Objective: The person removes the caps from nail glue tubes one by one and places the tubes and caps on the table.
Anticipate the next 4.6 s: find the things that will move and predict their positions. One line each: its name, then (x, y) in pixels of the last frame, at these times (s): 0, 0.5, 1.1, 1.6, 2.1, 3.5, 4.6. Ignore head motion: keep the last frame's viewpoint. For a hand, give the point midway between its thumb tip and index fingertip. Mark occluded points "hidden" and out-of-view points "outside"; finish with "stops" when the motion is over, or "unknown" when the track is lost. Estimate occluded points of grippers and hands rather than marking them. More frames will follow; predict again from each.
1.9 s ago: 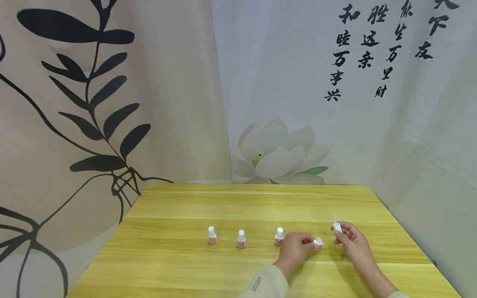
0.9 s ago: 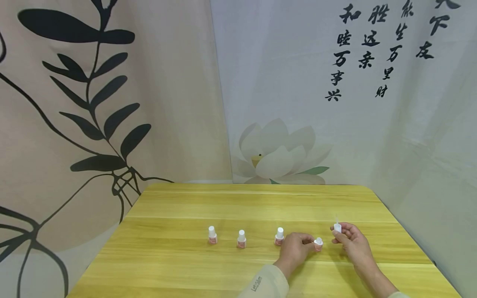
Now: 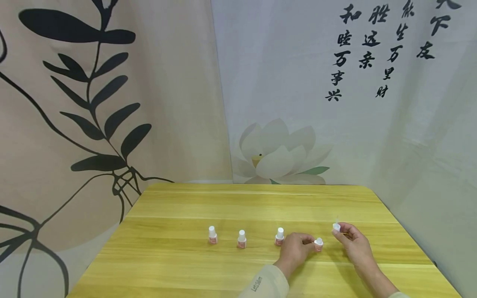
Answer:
white nail glue cap with brush: (336, 228) (336, 229) (336, 237) (334, 240) (333, 245) (332, 248) (333, 249)
left hand: (315, 246) (314, 246) (315, 246) (315, 246) (314, 245) (314, 243) (313, 236)
right hand: (330, 227) (329, 229) (329, 235) (328, 240) (327, 244) (327, 247) (336, 231)

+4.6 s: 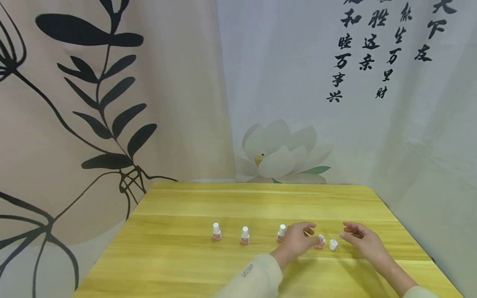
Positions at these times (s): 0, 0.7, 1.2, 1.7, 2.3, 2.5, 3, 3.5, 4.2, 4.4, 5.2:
left hand: (315, 232) (290, 207) (278, 208) (278, 214) (279, 221) (278, 222) (279, 223) stops
right hand: (337, 227) (318, 208) (296, 215) (287, 224) (280, 233) stops

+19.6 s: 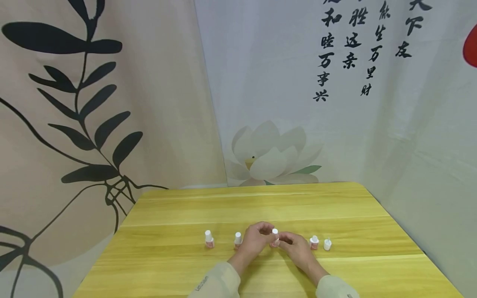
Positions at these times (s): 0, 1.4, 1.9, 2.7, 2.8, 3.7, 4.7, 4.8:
white nail glue cap with brush: (275, 233) (275, 232) (274, 230) (273, 226) (273, 226) (271, 223) stops
left hand: (272, 232) (273, 233) (272, 229) (271, 225) (271, 225) (269, 223) stops

